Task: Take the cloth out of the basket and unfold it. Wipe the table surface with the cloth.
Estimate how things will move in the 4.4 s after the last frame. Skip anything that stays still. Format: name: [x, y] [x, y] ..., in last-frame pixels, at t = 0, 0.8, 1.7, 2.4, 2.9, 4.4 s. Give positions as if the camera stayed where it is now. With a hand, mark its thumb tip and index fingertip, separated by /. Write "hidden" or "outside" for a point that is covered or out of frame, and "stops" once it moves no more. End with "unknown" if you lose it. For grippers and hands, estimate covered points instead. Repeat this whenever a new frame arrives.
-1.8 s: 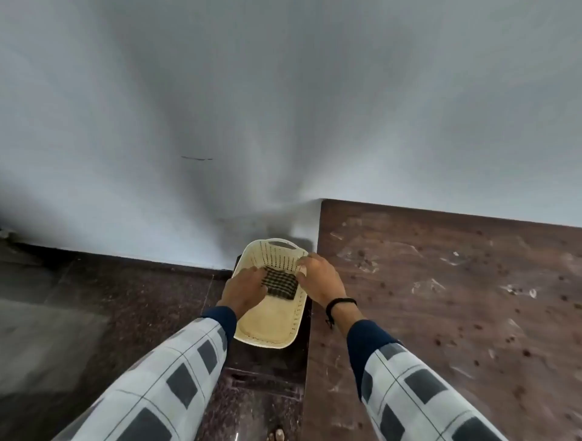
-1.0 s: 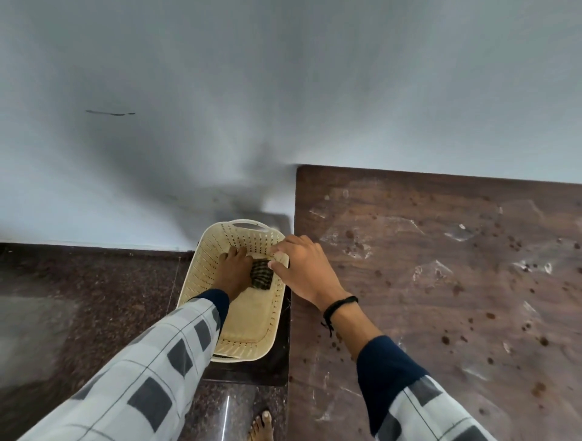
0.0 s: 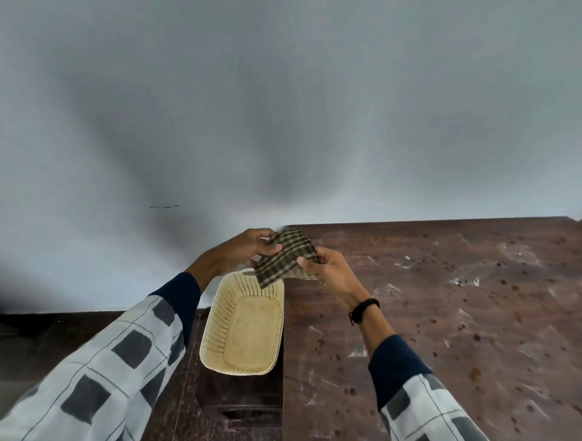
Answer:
checked cloth: [286, 256] [341, 272] [340, 286] [321, 267] [307, 240] [302, 242]
left hand: [283, 247]/[285, 245] [329, 281]/[329, 270] [325, 287]/[328, 266] [313, 285]/[317, 258] [307, 253]/[306, 230] [304, 252]/[297, 235]
right hand: [298, 263]/[296, 258] [344, 259]/[350, 262] [347, 290]/[360, 276] [367, 289]/[377, 265] [359, 285]/[362, 265] [353, 298]/[360, 262]

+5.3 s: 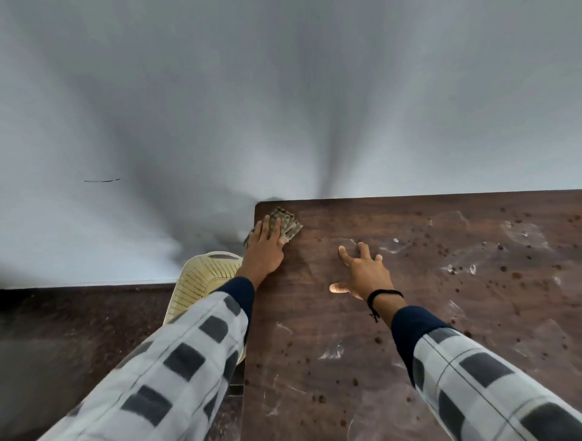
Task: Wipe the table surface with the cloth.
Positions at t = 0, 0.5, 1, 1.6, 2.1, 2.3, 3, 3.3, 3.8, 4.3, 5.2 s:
checked cloth: [277, 227] [280, 248] [278, 263] [281, 248] [278, 291] [275, 283] [276, 331] [280, 335] [273, 400] outside [282, 412]
left hand: [278, 239]/[273, 217] [277, 261]/[278, 235] [275, 277]/[279, 250] [278, 261]/[281, 235] [276, 304]/[280, 277] [275, 301]/[278, 270] [274, 351]/[278, 318] [275, 351]/[282, 318] [269, 424]/[277, 384] outside/[279, 426] [274, 431]/[287, 394]
right hand: [330, 288]/[341, 246] [331, 288]/[341, 247] [331, 288]/[341, 247] [331, 288]/[341, 247] [332, 289]/[343, 249] [332, 288]/[342, 248] [326, 351]/[329, 301] stops

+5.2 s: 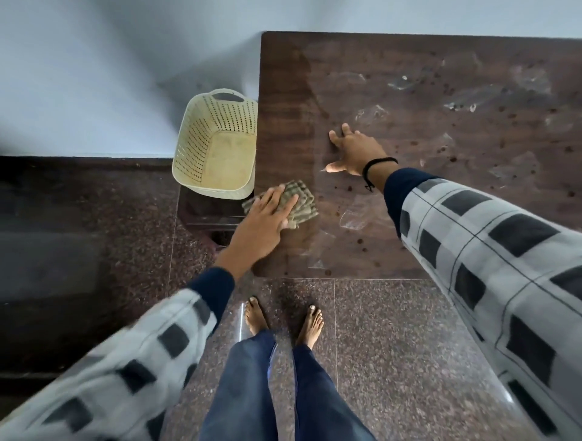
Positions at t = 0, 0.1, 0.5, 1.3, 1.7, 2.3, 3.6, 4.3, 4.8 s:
checked cloth: [286, 204] [285, 198] [287, 253] [295, 208] [294, 176] [283, 178] [292, 234] [296, 220] [294, 234]
left hand: [280, 217]/[292, 190] [278, 210]/[292, 185] [263, 264]/[301, 250] [279, 210]/[308, 206] [281, 184]/[308, 175] [288, 114]/[300, 78] [279, 125]/[296, 84] [280, 162]/[301, 110] [280, 163]/[302, 110]
right hand: [327, 169]/[332, 130] [326, 170]/[331, 131] [324, 170]/[331, 131] [325, 170]/[331, 130] [326, 154]/[331, 133] [281, 193]/[287, 176] [278, 248]/[292, 221] [275, 232]/[290, 208] [278, 245]/[294, 222]

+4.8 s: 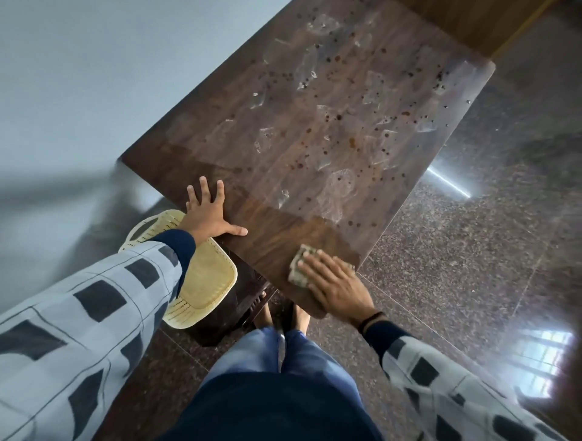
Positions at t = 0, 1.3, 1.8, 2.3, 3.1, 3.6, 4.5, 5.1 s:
checked cloth: [313, 266] [298, 226] [275, 206] [250, 196] [243, 190] [243, 185] [238, 173] [239, 176]
left hand: [248, 233]/[218, 183] [218, 211]/[178, 162] [217, 213]/[182, 161] [217, 214]/[183, 160] [217, 215]/[181, 161] [217, 214]/[181, 160] [217, 217]/[182, 162] [217, 213]/[173, 163]
right hand: [312, 283]/[304, 259] [296, 240]/[294, 213] [267, 220]/[267, 195] [247, 213]/[239, 190] [247, 204]/[231, 186] [246, 196]/[232, 178] [240, 185]/[227, 166] [240, 191]/[228, 171]

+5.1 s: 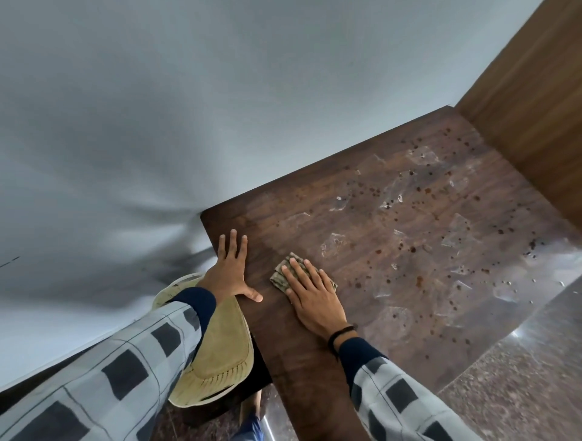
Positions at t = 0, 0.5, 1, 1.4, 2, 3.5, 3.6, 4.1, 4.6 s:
checked cloth: [296, 275] [278, 244] [269, 223] [273, 233] [265, 214] [273, 194] [274, 194] [275, 208] [281, 244]
left hand: [261, 303]/[242, 236] [251, 294]/[234, 228] stops
right hand: [291, 290]/[288, 265] [275, 257]/[271, 234] [263, 234]/[262, 213] [267, 247]/[265, 225] [262, 223]/[257, 203] [270, 201]/[270, 182] [268, 203]/[271, 184] [268, 218]/[271, 198] [281, 256]/[276, 234]

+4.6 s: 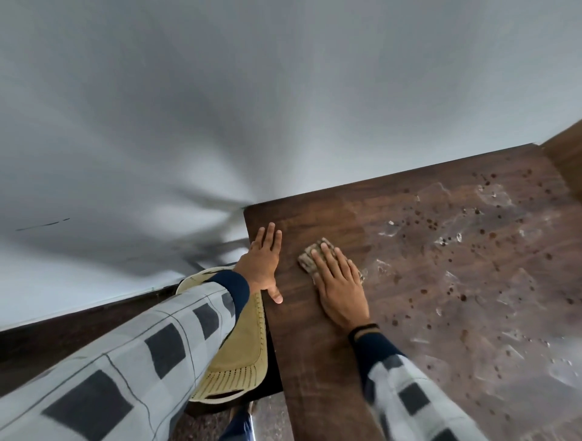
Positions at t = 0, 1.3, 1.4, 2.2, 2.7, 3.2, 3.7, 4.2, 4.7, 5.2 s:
checked cloth: [322, 260] [347, 285] [361, 275] [364, 298] [345, 312] [345, 318] [356, 317] [373, 303] [369, 310] [358, 338]
right hand: [319, 273]/[319, 248] [347, 301]/[343, 276] [351, 284]/[361, 262] [355, 310]/[364, 287] [335, 328]/[342, 303] [339, 337]/[340, 309] [352, 337]/[353, 308] [364, 318]/[371, 292] [356, 324]/[366, 299] [347, 356]/[355, 329]

